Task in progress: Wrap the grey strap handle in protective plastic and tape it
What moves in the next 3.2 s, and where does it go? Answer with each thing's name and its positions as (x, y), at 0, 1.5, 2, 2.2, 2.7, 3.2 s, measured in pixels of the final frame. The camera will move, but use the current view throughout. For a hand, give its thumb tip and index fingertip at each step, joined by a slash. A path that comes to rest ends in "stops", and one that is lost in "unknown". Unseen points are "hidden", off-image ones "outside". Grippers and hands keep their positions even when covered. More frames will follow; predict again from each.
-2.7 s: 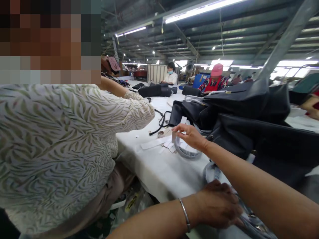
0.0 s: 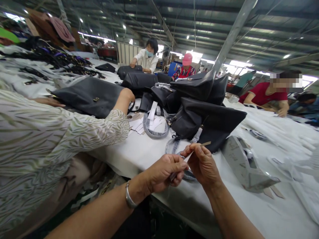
coiled grey plastic-wrapped strap: (187, 170) (187, 170) (190, 165) (189, 165) (195, 155) (197, 158)
white and tan paper strip: (188, 158) (228, 218) (225, 208) (226, 211) (220, 220) (201, 184)
left hand: (188, 163)/(186, 170) (200, 193)/(200, 173) (186, 176)/(190, 167) (186, 175)/(190, 168) (192, 165)/(191, 159) (195, 168)/(195, 160)
right hand: (196, 146)/(191, 149) (218, 201)/(211, 196) (225, 209)/(220, 202) (227, 211)/(222, 203) (206, 198)/(202, 201) (192, 167)/(190, 164)

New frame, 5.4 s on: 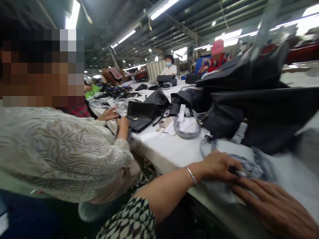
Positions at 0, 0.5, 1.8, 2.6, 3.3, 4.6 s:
coiled grey plastic-wrapped strap: (247, 169) (242, 164) (242, 164) (237, 161) (237, 162) (245, 169)
white and tan paper strip: (240, 175) (237, 174) (236, 170) (236, 173) (239, 174) (235, 171)
left hand: (238, 179)/(237, 173) (231, 174)/(235, 174) (234, 164)/(232, 165) (238, 167)/(237, 170) (236, 175)/(236, 179) (232, 175)/(235, 171)

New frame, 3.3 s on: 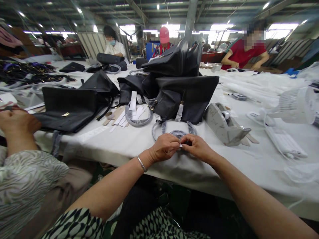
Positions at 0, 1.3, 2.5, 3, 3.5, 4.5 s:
piece of clear tape: hidden hidden hidden (255, 128) (242, 145) (176, 151)
left hand: (178, 147)/(179, 150) (177, 148)/(179, 143) (178, 149)/(179, 144) (178, 149)/(179, 144) (178, 149)/(179, 144) (177, 148)/(177, 148)
right hand: (183, 146)/(181, 145) (213, 139)/(210, 133) (233, 119)/(235, 124) (262, 126)/(263, 130) (240, 140)/(245, 149) (175, 153)/(178, 157)

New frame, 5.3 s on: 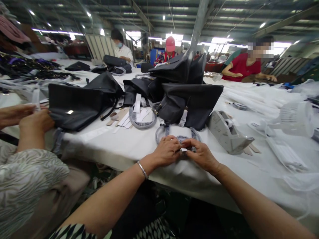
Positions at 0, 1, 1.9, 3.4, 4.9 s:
coiled grey plastic-wrapped strap: (182, 142) (184, 143) (185, 145) (187, 143) (186, 135)
white and tan paper strip: (183, 151) (183, 147) (183, 151) (184, 148) (179, 138)
piece of clear tape: hidden hidden hidden (181, 154) (179, 143)
left hand: (184, 153)/(184, 148) (184, 150)/(181, 149) (180, 152)/(182, 155) (182, 152)/(180, 147) (178, 143)/(177, 135)
right hand: (187, 151)/(183, 145) (185, 146)/(184, 143) (186, 155)/(187, 144) (181, 152)/(183, 156) (181, 145)/(180, 147)

